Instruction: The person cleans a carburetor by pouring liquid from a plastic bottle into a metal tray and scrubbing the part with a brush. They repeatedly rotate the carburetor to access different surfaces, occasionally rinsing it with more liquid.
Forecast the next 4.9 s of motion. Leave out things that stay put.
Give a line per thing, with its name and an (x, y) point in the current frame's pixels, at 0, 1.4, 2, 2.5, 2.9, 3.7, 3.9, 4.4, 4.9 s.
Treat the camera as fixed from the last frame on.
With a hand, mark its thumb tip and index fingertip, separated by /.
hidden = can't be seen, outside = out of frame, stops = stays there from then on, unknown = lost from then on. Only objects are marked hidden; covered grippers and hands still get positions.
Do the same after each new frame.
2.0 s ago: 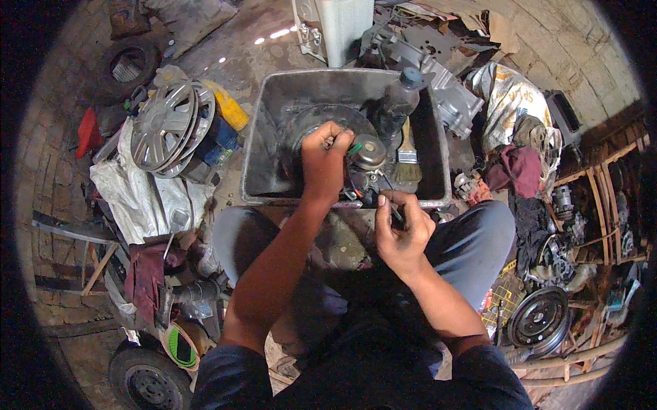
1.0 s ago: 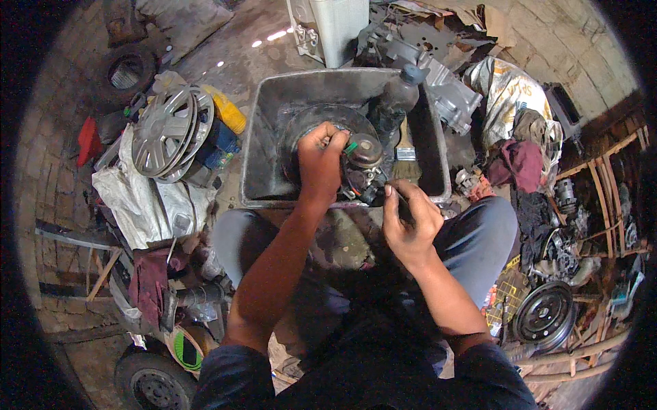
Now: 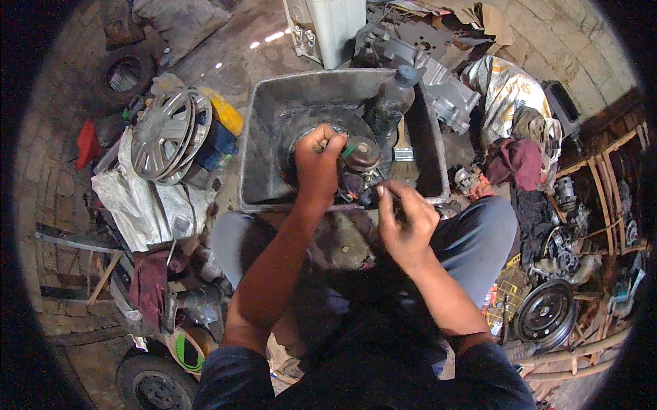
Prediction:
metal carburetor: (357, 166) (370, 176) (373, 178) (367, 174) (373, 175) stops
small thin dark brush: (394, 202) (405, 196) (392, 203) (403, 193) (391, 201) (406, 194) (391, 196) (393, 189) (392, 181)
left hand: (342, 135)/(339, 149) (356, 142)/(354, 152) (359, 146)/(357, 153) (353, 141)/(349, 153) (360, 143)/(356, 151) (354, 138)/(345, 154) (358, 139)/(350, 153) stops
right hand: (379, 192)/(384, 184) (419, 200)/(415, 193) (406, 212)/(401, 201) (416, 206)/(413, 196) (409, 208)/(404, 197) (418, 198)/(417, 188) (409, 203)/(405, 195) (403, 201)/(399, 191) (400, 198)/(399, 186)

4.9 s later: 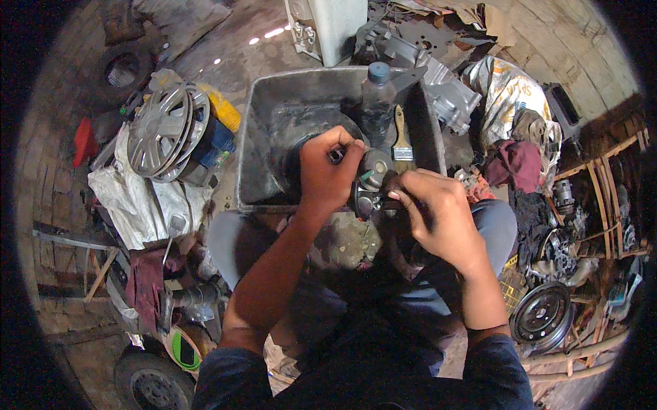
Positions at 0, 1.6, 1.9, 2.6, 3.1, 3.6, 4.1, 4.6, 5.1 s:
small thin dark brush: (391, 183) (388, 185) (382, 202) (386, 189) (394, 184) (393, 193) (383, 194) (380, 186) (376, 188)
right hand: (399, 201)/(398, 189) (403, 201)/(400, 193) (404, 219)/(395, 202) (397, 201)/(394, 197) (408, 185)/(405, 186) (405, 195)/(404, 191) (395, 199)/(391, 194) (388, 193)/(390, 189) (390, 196)/(391, 191)

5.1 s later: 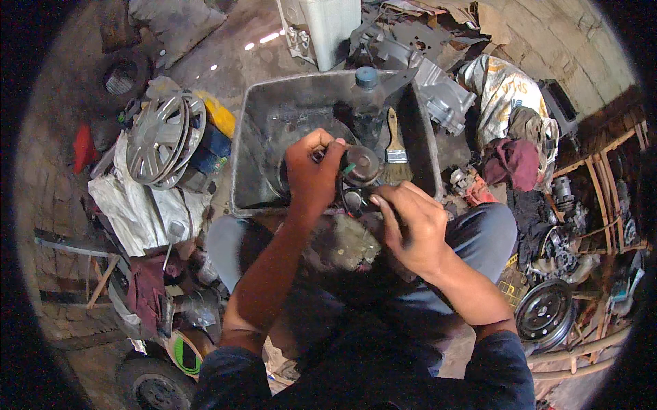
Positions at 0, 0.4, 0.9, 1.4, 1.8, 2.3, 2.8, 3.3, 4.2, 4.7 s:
metal carburetor: (357, 173) (356, 175) (356, 175) (357, 175) (351, 171) (344, 173) (341, 172) (344, 172) (358, 189) (363, 192)
small thin dark brush: (368, 193) (377, 195) (385, 186) (382, 188) (395, 180) (396, 184) (381, 196) (393, 180) (386, 198) (377, 193)
left hand: (341, 140)/(336, 156) (341, 142)/(336, 155) (340, 142)/(334, 156) (340, 143)/(334, 157) (333, 138)/(329, 155) (323, 144)/(321, 161) (316, 145)/(317, 163) (318, 144)/(317, 161) (343, 158)/(345, 168) (347, 159)/(348, 169)
right hand: (381, 201)/(382, 196) (387, 199)/(387, 195) (393, 191)/(397, 188) (392, 197)/(392, 190) (405, 184)/(404, 178) (390, 181)/(392, 174) (373, 187)/(375, 184) (381, 177)/(383, 175) (402, 206)/(400, 195) (398, 216)/(393, 194)

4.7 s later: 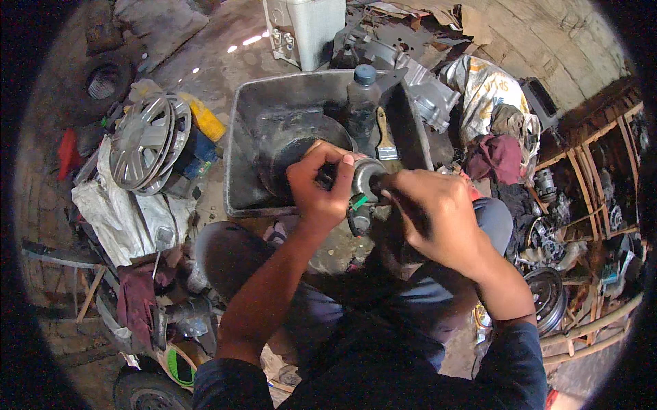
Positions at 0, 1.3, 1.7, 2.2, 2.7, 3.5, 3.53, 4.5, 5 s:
metal carburetor: (363, 186) (365, 181) (366, 182) (370, 178) (378, 183) (375, 180) (375, 181) (368, 183) (367, 185)
small thin dark brush: (380, 186) (392, 171) (410, 177) (389, 170) (399, 184) (391, 177) (391, 179) (382, 178) (383, 183)
left hand: (347, 154)/(348, 164) (349, 150)/(346, 159) (351, 150)/(347, 161) (355, 149)/(346, 160) (363, 155)/(352, 165) (361, 153)/(350, 164) (362, 153)/(351, 164) (355, 151)/(349, 164) (355, 154)/(353, 165)
right hand: (400, 208)/(396, 185) (403, 170)/(402, 165) (422, 182)/(416, 167) (418, 200)/(410, 180) (415, 190)/(415, 184) (416, 209)/(407, 186) (415, 211)/(406, 187) (396, 198)/(396, 180) (400, 204)/(399, 191)

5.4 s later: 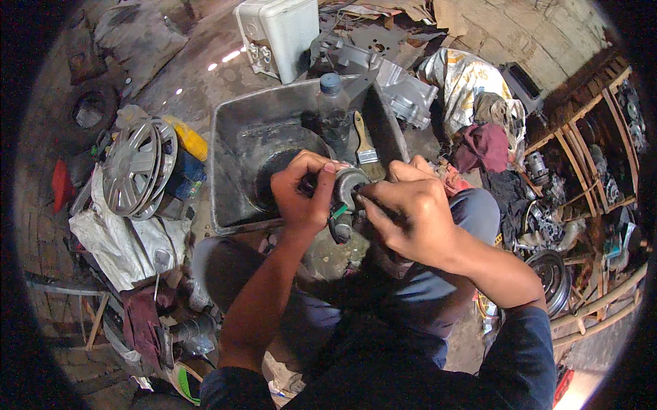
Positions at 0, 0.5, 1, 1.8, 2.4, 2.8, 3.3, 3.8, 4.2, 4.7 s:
small thin dark brush: (356, 192) (365, 197) (386, 192) (371, 195) (379, 200) (363, 185) (368, 191) (365, 188) (369, 191) (382, 193)
left hand: (331, 162)/(331, 173) (325, 165)/(326, 175) (326, 168)/(329, 177) (336, 169)/(336, 178) (334, 167)/(333, 176) (330, 163)/(331, 171) (328, 164)/(329, 175) (331, 165)/(332, 174) (330, 165)/(331, 175) (318, 162)/(322, 173)
right hand: (372, 209)/(382, 207) (382, 202)/(384, 194) (394, 197)/(388, 183) (394, 224)/(385, 206) (381, 202)/(382, 198) (384, 212)/(380, 194) (379, 209)/(380, 200) (377, 196)/(380, 193) (384, 196)/(386, 191) (394, 195)/(394, 186)

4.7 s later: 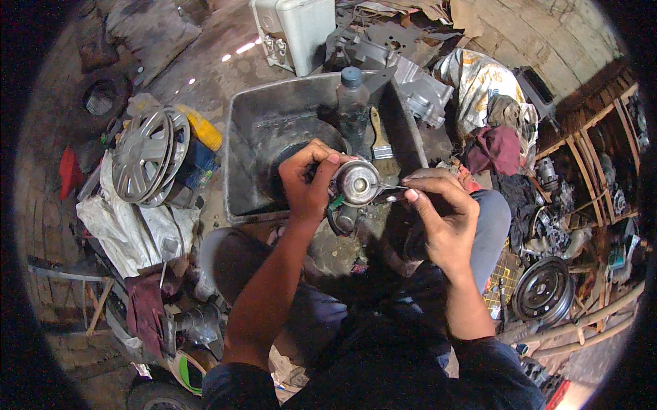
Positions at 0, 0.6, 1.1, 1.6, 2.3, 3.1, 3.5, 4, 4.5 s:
metal carburetor: (352, 187) (346, 184) (347, 185) (348, 185) (353, 185) (325, 171) (336, 146) (336, 136) (323, 140)
small thin dark brush: (398, 188) (370, 183) (370, 185) (377, 183) (385, 177) (405, 131) (380, 140) hidden hidden
left hand: (335, 155)/(339, 166) (330, 153)/(334, 165) (332, 153)/(335, 165) (334, 152)/(338, 164) (339, 152)/(342, 164) (307, 137)/(308, 151) (323, 127)/(324, 133) (323, 113)/(322, 121) (304, 113)/(305, 122)
right hand: (410, 191)/(410, 182) (384, 194)/(383, 181) (379, 195)/(377, 186) (393, 188)/(390, 180) (399, 177)/(397, 174) (421, 132)/(416, 133) (386, 139)/(387, 136) (393, 167)/(392, 156) (346, 127)/(365, 84)

